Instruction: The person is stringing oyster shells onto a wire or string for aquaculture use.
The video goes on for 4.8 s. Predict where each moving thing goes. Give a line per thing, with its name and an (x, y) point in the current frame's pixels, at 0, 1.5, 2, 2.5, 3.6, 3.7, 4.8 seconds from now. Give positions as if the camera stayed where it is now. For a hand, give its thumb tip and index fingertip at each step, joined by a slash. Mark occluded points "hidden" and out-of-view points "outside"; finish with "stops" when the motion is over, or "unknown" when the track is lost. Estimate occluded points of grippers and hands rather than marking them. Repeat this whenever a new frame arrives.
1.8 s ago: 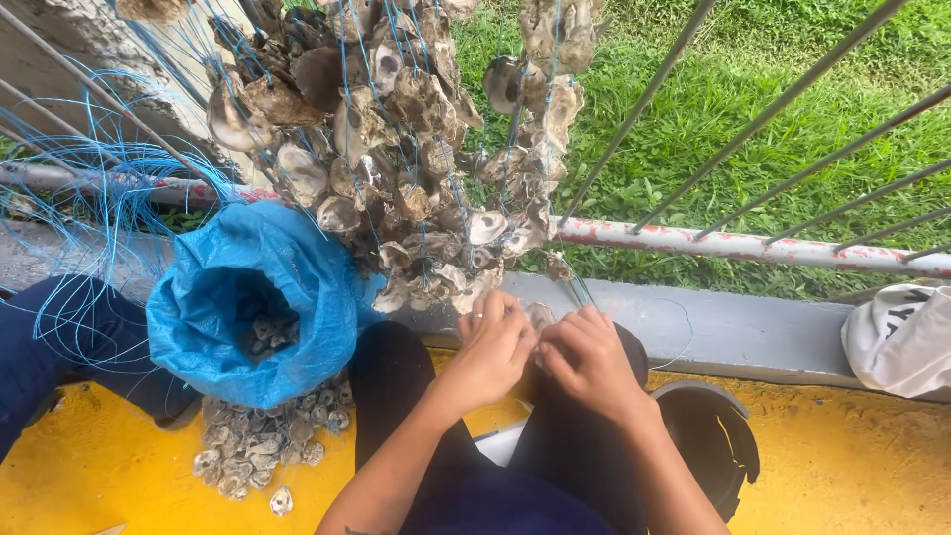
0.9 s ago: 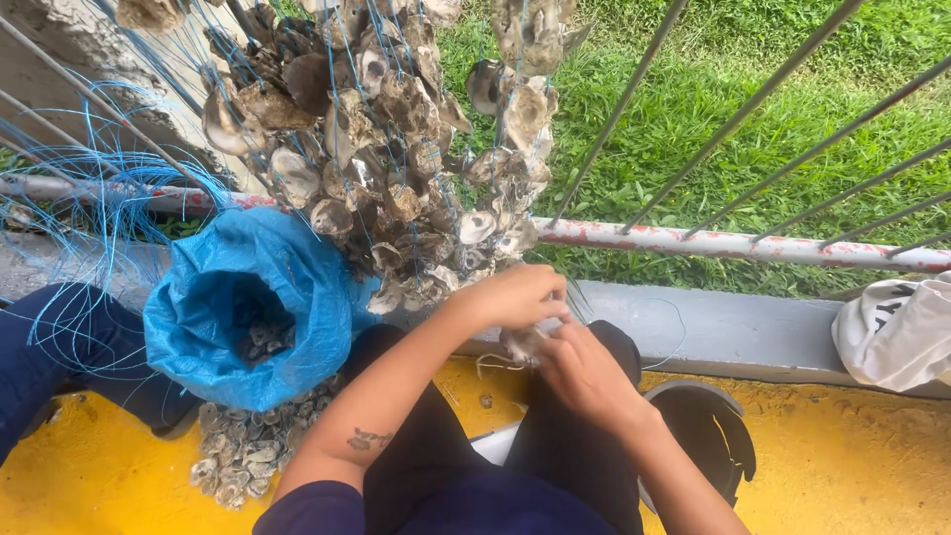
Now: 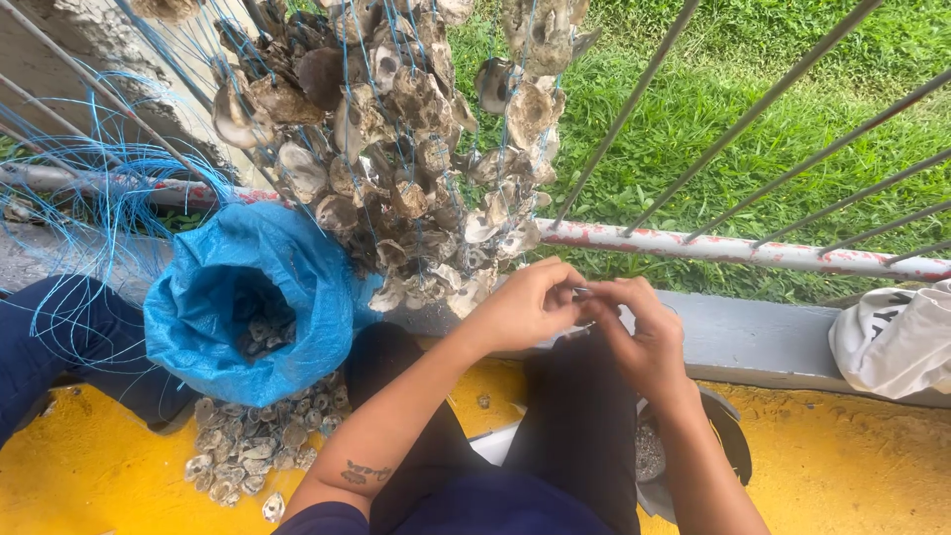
small grey oyster shell: (566, 302) (553, 279) (538, 281) (534, 296) (547, 302) (547, 302) (557, 300)
thin blue string with pale frayed end: (581, 294) (561, 295) (547, 270) (551, 276) (544, 285) (544, 284) (554, 291)
left hand: (579, 312)/(580, 290) (553, 259)/(554, 249) (537, 259)/(532, 260) (544, 265)/(544, 270) (537, 301)/(537, 287) (538, 299)/(540, 285) (540, 312)/(536, 310)
right hand: (593, 305)/(593, 287) (569, 270)/(593, 233) (560, 293)/(557, 279) (553, 287)/(565, 276) (563, 282)/(566, 278) (565, 282)/(568, 279) (577, 276)/(573, 279)

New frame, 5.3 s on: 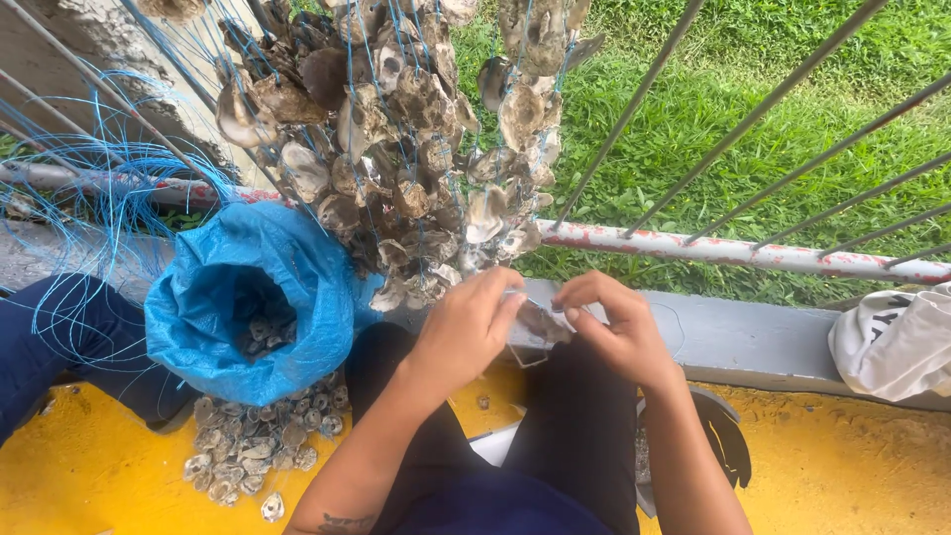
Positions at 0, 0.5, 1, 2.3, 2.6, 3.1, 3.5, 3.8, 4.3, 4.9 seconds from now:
small grey oyster shell: (541, 322) (542, 329) hidden (539, 294) (544, 295) (538, 304) (533, 307) (537, 307) hidden hidden
thin blue string with pale frayed end: (535, 305) (536, 293) (561, 326) (545, 338) (544, 352) (551, 345) (545, 341) (522, 367) (530, 409) (535, 406)
left hand: (520, 296)/(516, 284) (532, 279)/(522, 277) (549, 297)/(545, 295) (549, 289)/(545, 270) (547, 286)/(545, 282) (544, 291)/(548, 293) (541, 285)/(544, 284) (537, 284)/(534, 264) (544, 299)/(541, 284) (523, 303)/(515, 288)
right hand: (571, 312)/(568, 308) (554, 334)/(558, 330) (561, 311)/(562, 299) (563, 288)/(562, 278) (559, 287)/(559, 276) (558, 290)/(558, 278) (551, 299)/(559, 286) (556, 304)/(556, 295) (537, 326)/(534, 299) (516, 348)/(517, 342)

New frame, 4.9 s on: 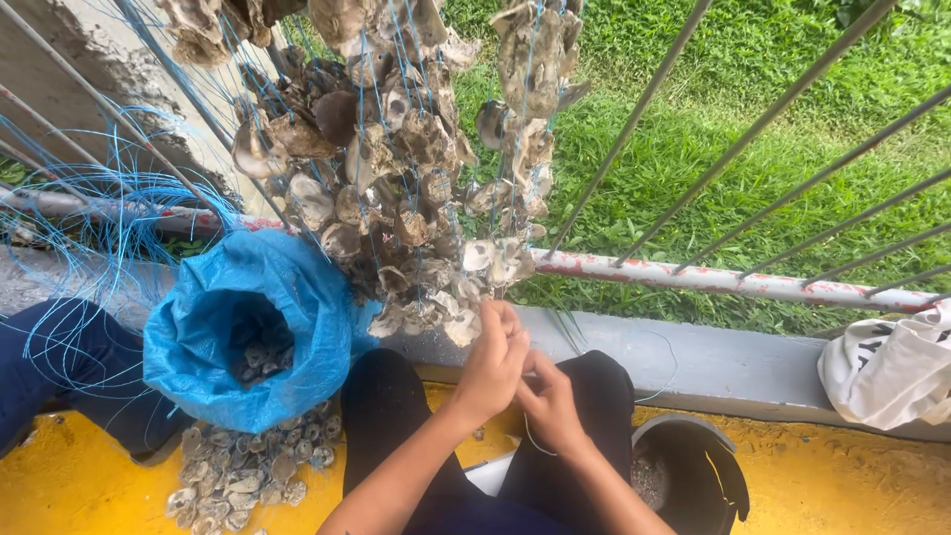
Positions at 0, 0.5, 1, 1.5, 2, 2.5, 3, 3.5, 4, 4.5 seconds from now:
long thin blue string: hidden hidden hidden hidden outside (561, 204) (574, 224) (557, 292) (574, 274) (610, 243)
left hand: (520, 332)/(511, 317) (544, 396)/(554, 370) (510, 413)/(519, 377) (471, 423)/(478, 385) (495, 390)/(503, 365) (483, 322)/(497, 325) (492, 350)/(491, 353) (379, 330)/(378, 322) (286, 294)/(288, 294) (304, 262)/(303, 259)
right hand: (512, 378)/(512, 371) (510, 385)/(512, 370) (520, 332)/(521, 303) outside (542, 123)/(550, 119) (533, 362)/(533, 345) (557, 360)/(550, 326) (558, 359)/(541, 346) (551, 375)/(534, 374) (531, 391)/(517, 392)

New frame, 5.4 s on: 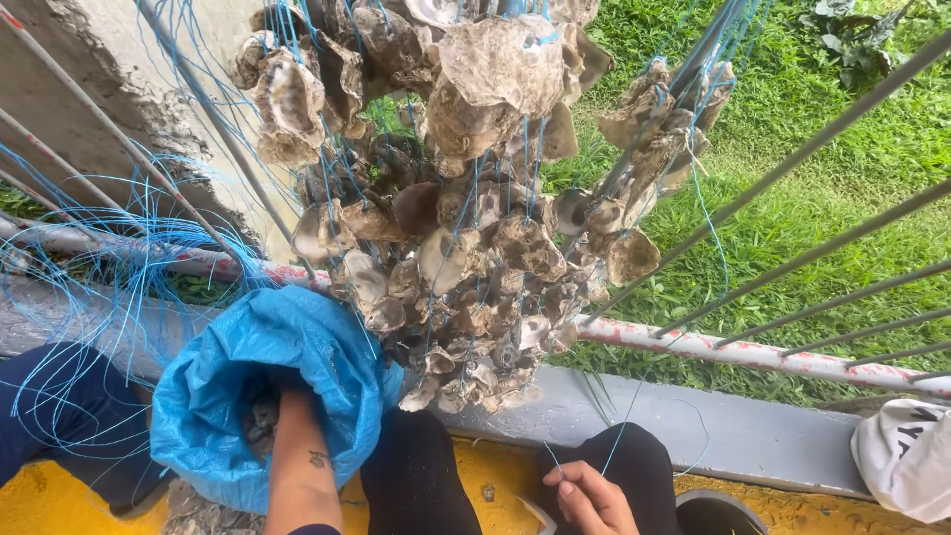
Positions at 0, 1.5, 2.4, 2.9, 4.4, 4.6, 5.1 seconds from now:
cream white oyster shell: hidden (255, 416) (568, 372) (580, 381) (623, 461) (619, 441) (703, 421)
long thin blue string: (691, 324) (733, 324) (670, 365) (693, 373) (654, 465) (804, 494) (784, 435)
left hand: (302, 359)/(295, 341) (274, 432)/(235, 432) (524, 391)/(543, 387) (544, 402)/(564, 397) (648, 473)/(645, 445) (636, 451)/(627, 428) (730, 432)/(725, 415)
right hand: (564, 487)/(551, 485) (606, 481)/(594, 460) (680, 454)/(681, 441) (665, 439)/(669, 426) (675, 469)/(664, 461) (885, 512)/(867, 526) (879, 509)/(901, 462)

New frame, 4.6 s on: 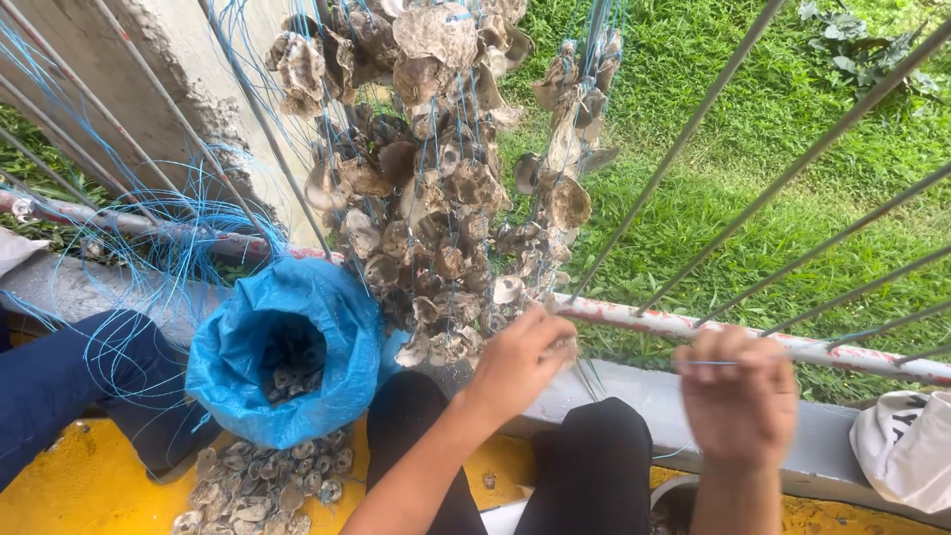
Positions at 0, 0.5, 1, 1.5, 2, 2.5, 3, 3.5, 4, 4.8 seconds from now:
cream white oyster shell: (562, 346) (614, 306) (640, 270) (638, 219) (601, 142) (582, 122) (577, 114) (578, 109) (589, 92) (584, 99)
long thin blue string: (698, 363) (698, 334) (720, 314) (678, 208) (706, 200) (682, 204) (644, 36) (549, 73) (607, 56) (613, 72)
left hand: (575, 354)/(568, 335) (637, 316)/(628, 298) (660, 275)/(654, 254) (658, 227)/(649, 200) (627, 143)/(606, 113) (606, 120)/(593, 97) (592, 120)/(579, 99) (586, 115)/(583, 87) (603, 99)/(596, 60) (608, 100)/(603, 83)
right hand: (759, 368)/(744, 379) (775, 386)/(791, 344) (790, 353)/(777, 340) (649, 244)/(659, 197) (696, 222)/(681, 213) (661, 223)/(647, 210) (678, 35)/outside (625, 43)/(615, 34) (629, 50)/(604, 37) (621, 81)/(618, 75)

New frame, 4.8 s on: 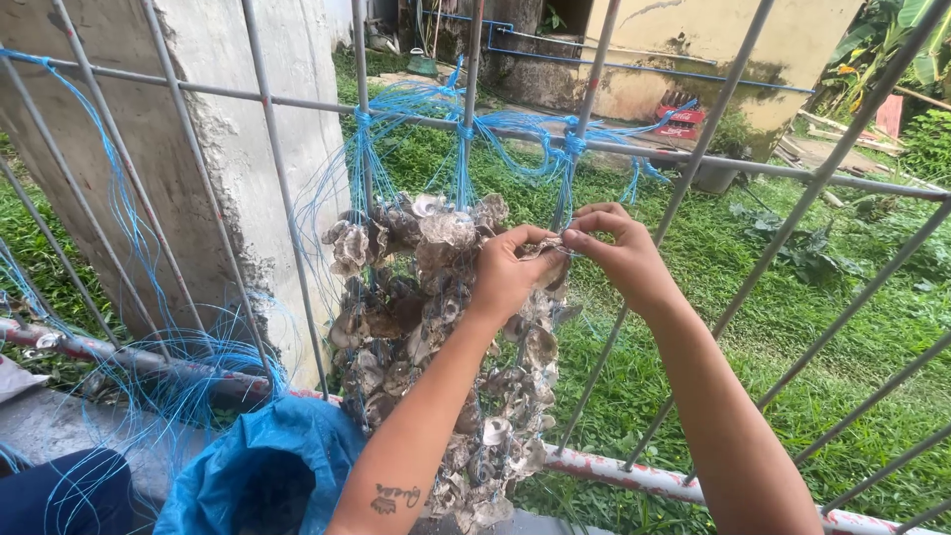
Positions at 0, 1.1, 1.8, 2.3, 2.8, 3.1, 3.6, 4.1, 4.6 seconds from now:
long thin blue string: (563, 235) (559, 304) (567, 350) (566, 363) (573, 366) (565, 375) (549, 325) (559, 262) (566, 287)
left hand: (563, 252)/(559, 241) (572, 256)/(560, 248) (572, 257)/(562, 248) (574, 257)/(564, 248) (573, 255)/(563, 247) (571, 257)/(561, 247) (561, 249)/(550, 242) (562, 248)/(556, 239) (582, 259)/(573, 252)
right hand: (567, 240)/(568, 237) (569, 353)/(553, 333) (567, 420)/(555, 422) (567, 447)/(539, 452) (589, 463)/(545, 475) (585, 464)/(538, 472) (588, 371)/(577, 336) (569, 281)/(559, 271) (573, 315)/(562, 310)

